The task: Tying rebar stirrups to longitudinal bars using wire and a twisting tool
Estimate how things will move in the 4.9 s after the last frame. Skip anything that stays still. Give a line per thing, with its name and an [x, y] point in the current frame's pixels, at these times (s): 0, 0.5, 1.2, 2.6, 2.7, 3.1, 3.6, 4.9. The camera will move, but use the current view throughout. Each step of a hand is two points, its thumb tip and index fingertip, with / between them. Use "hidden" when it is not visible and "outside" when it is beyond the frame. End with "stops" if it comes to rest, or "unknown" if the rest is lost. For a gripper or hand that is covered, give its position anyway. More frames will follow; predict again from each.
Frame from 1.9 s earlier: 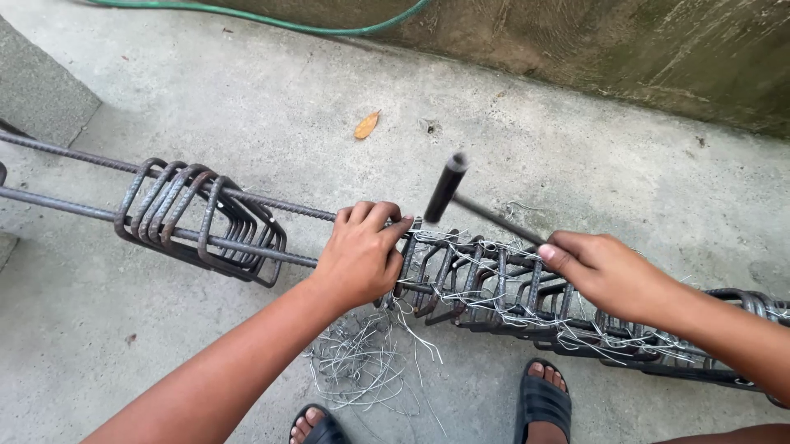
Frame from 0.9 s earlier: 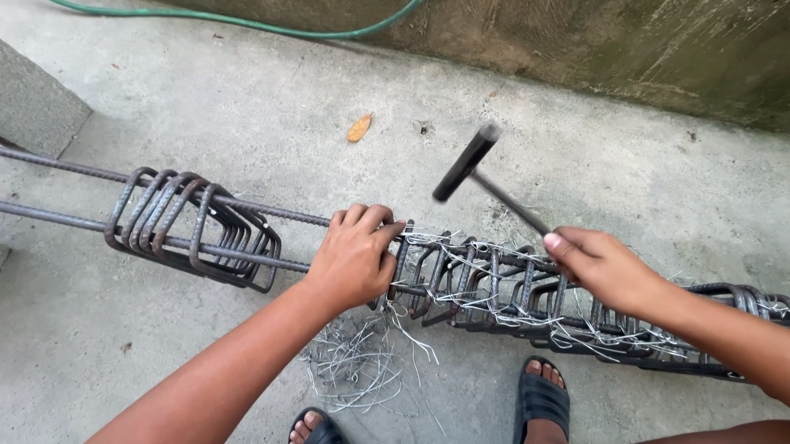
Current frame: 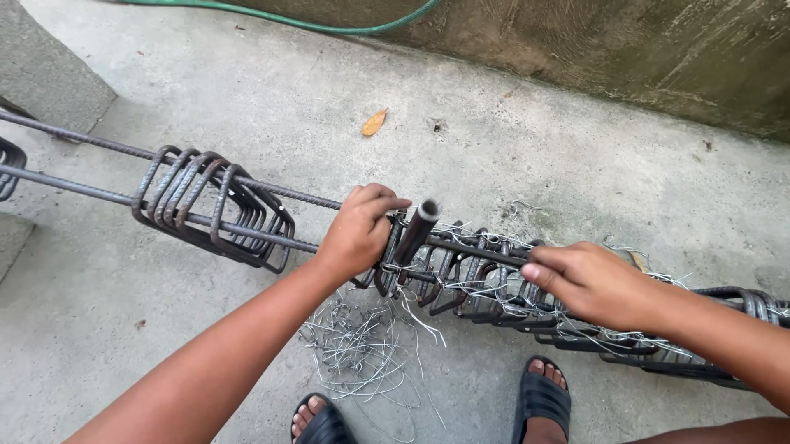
T-shaped metal twisting tool: [451, 245] [425, 281] [448, 229] [453, 213] [437, 258] [431, 275] [420, 271] [510, 149]
left hand: [377, 219]/[406, 207] [387, 200]/[399, 196] [362, 210]/[347, 208] [382, 248]/[370, 243] [369, 243]/[358, 244] [365, 247]/[361, 244] [361, 247]/[360, 248] [431, 235]/[413, 230]
right hand: [528, 268]/[544, 289] [512, 283]/[527, 282] [527, 253]/[545, 264] [532, 251]/[543, 264] [524, 275]/[541, 277] [516, 280]/[531, 277] [503, 281]/[523, 278] [559, 188]/[549, 205]

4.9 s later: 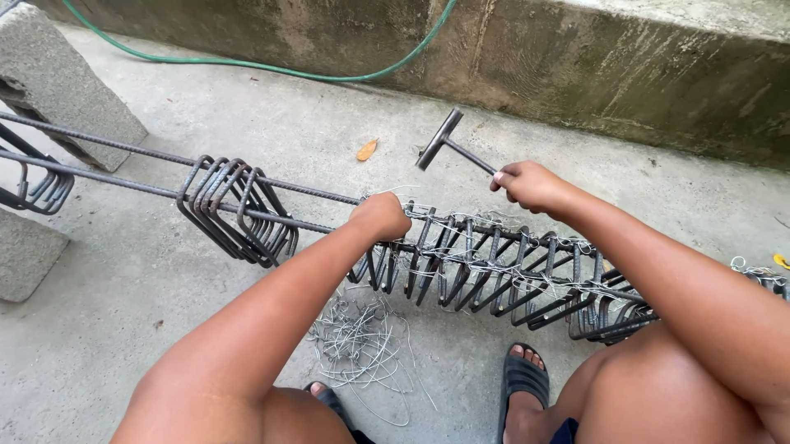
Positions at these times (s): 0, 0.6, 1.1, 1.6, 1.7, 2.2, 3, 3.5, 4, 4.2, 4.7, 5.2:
T-shaped metal twisting tool: [459, 149] [434, 148] [386, 289] [397, 292] [407, 291] [468, 326] [465, 300] [453, 157] [430, 180] [437, 164] [442, 162] [458, 156]
left hand: [403, 220]/[390, 220] [382, 218]/[366, 231] [374, 228]/[365, 237] [375, 231]/[363, 242] [370, 231]/[358, 239] [380, 204]/[364, 209] [370, 199]/[334, 200] [371, 197]/[349, 210] [375, 204]/[358, 214] stops
right hand: [497, 175]/[494, 191] [490, 181]/[491, 182] [433, 267]/[449, 269] [454, 268]/[466, 263] [459, 271]/[475, 264] [514, 306]/[528, 298] [530, 286]/[534, 279] [512, 201]/[504, 211] [477, 212]/[471, 205] [480, 206]/[470, 199] [484, 211]/[472, 202] [497, 199]/[489, 193]

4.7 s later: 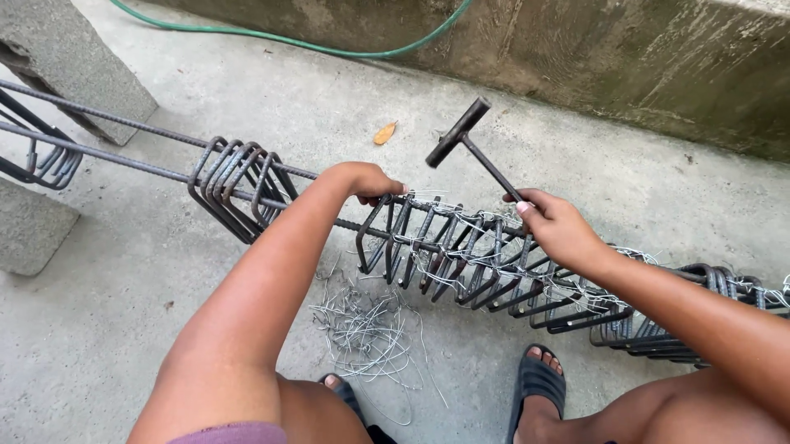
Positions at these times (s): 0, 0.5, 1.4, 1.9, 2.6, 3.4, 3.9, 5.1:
T-shaped metal twisting tool: [476, 153] [494, 148] [443, 184] [381, 242] [364, 288] [370, 273] [379, 296] [462, 269]
left hand: [403, 193]/[381, 203] [403, 191]/[381, 201] [381, 205]/[364, 213] [379, 214]/[371, 221] [382, 211]/[377, 219] [387, 213]/[379, 222] [388, 215]/[382, 222] [417, 266]/[414, 264]
right hand: [520, 208]/[505, 198] [534, 197]/[525, 189] [514, 216]/[500, 201] [456, 235]/[443, 227] [429, 263]/[421, 255] [436, 254]/[435, 255] [440, 273]/[447, 272] [518, 256]/[534, 252]

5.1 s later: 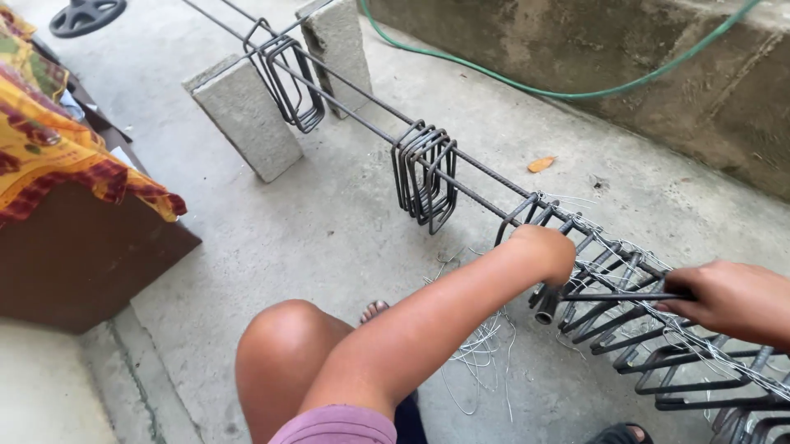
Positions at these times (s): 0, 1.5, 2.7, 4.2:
T-shaped metal twisting tool: [590, 297] [624, 350] [630, 352] [635, 357]
left hand: [549, 273]/[544, 271] [480, 317]/[473, 320] [492, 318]/[490, 316] [508, 356]/[506, 355]
right hand: [661, 306]/[683, 310] [700, 360]/[729, 363] [712, 363]/[740, 367] [715, 364]/[746, 371]

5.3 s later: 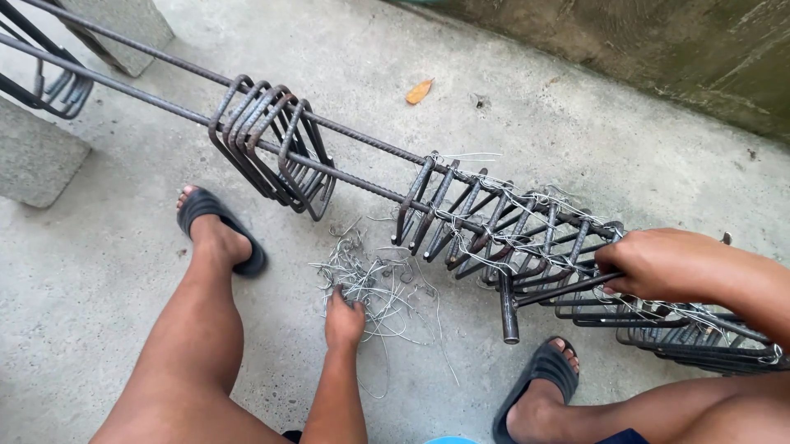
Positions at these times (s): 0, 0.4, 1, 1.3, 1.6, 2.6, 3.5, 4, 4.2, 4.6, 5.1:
T-shaped metal twisting tool: [546, 295] [546, 301] [554, 305] [552, 303] [548, 303] [552, 307] [549, 290] outside outside outside [783, 297]
short piece of tie wire: hidden hidden hidden hidden hidden [410, 279] [410, 282] [467, 275] [505, 286] [639, 292] [636, 262]
left hand: [355, 304]/[339, 286] [350, 304]/[349, 302] [327, 313]/[327, 319] [342, 304]/[346, 298] [407, 305]/[411, 299] [411, 283]/[412, 276] [402, 282]/[409, 281] [449, 261]/[462, 258] [476, 254]/[494, 253] [620, 238]/[656, 256] [621, 232]/[646, 244]
right hand: [611, 291]/[619, 282] [617, 292]/[631, 287] [624, 296]/[634, 288] [622, 296]/[631, 287] [621, 295]/[635, 290] [622, 301]/[635, 294] [623, 304]/[649, 311] outside outside/[754, 298] [748, 368]/[781, 325] [697, 315]/[731, 297]

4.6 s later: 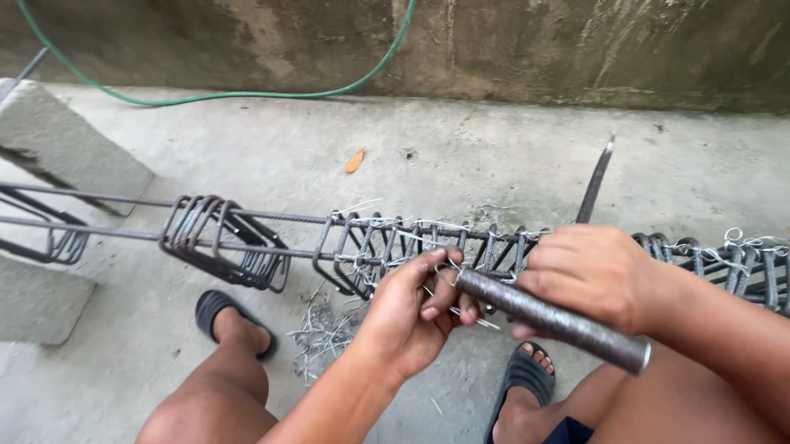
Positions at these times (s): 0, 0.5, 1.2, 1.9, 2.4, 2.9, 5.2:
T-shaped metal twisting tool: [565, 277] [565, 263] [550, 288] [472, 184] [483, 203] [477, 209] [494, 294]
short piece of tie wire: [454, 286] [473, 262] [455, 272] [416, 216] [418, 223] [407, 237] [410, 313]
left hand: [432, 248]/[457, 255] [458, 240]/[477, 246] [434, 256]/[456, 262] [375, 243]/[364, 192] [380, 259]/[358, 199] [386, 266]/[387, 258] [412, 309]/[411, 300]
right hand: [506, 326]/[523, 287] [511, 293]/[531, 272] [499, 318]/[525, 303] [457, 222]/[451, 197] [463, 234]/[462, 220] [453, 234]/[451, 242] [456, 320]/[466, 322]

